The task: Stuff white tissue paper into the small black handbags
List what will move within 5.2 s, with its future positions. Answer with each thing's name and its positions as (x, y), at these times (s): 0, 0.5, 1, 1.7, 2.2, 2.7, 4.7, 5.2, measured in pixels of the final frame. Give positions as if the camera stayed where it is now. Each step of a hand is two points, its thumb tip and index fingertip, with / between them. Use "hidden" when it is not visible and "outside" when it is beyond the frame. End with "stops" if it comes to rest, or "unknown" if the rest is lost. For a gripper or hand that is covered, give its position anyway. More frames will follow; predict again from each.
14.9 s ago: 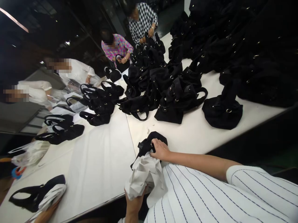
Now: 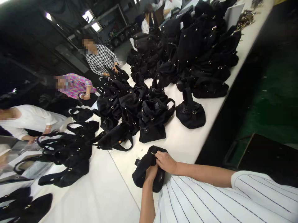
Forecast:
small black handbag: (148, 168) (152, 164) (152, 164) (155, 162) (157, 167) stops
white tissue paper sheet: (95, 197) (95, 197) (95, 197) (95, 197) (95, 197) (95, 197) outside outside
right hand: (158, 158)/(157, 160) (158, 161)/(157, 162) (159, 162)/(159, 163) (161, 159)/(159, 158) (150, 171)/(149, 164) unknown

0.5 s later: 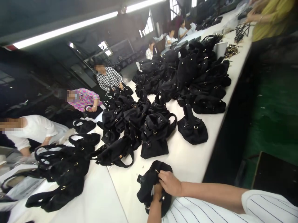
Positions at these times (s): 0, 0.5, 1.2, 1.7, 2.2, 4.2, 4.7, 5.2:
small black handbag: (154, 185) (153, 186) (157, 184) (160, 189) stops
crumpled white tissue paper: hidden hidden (159, 188) (158, 193) stops
white tissue paper sheet: (95, 199) (95, 199) (95, 199) (95, 199) (95, 199) outside outside (111, 167)
right hand: (161, 181)/(160, 183) (162, 182)/(162, 184) (164, 178)/(162, 178) (153, 192)/(152, 183) unknown

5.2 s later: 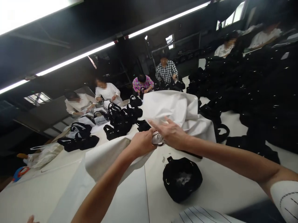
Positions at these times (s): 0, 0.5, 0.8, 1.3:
white tissue paper sheet: (157, 133) (187, 142) (207, 143) (214, 146)
left hand: (156, 145)/(155, 134) (174, 151)/(176, 145) (185, 150)/(187, 138) (193, 156)/(191, 143)
right hand: (161, 136)/(149, 125) (200, 148)/(199, 145) (217, 152)/(206, 132) (201, 146)/(191, 132)

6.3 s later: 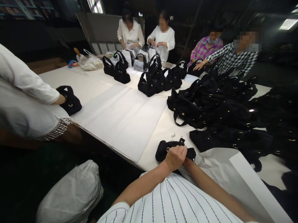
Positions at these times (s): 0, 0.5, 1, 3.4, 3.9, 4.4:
small black handbag: (171, 152) (173, 157) (177, 157) (158, 150) (159, 146) (157, 141)
white tissue paper sheet: (230, 180) (233, 176) (235, 172) (166, 144) (161, 139) (173, 156)
left hand: (183, 150)/(186, 147) (181, 148)/(184, 144) (172, 142)/(175, 139) (169, 141)/(173, 137) (157, 136)/(157, 137) (160, 152)/(172, 151)

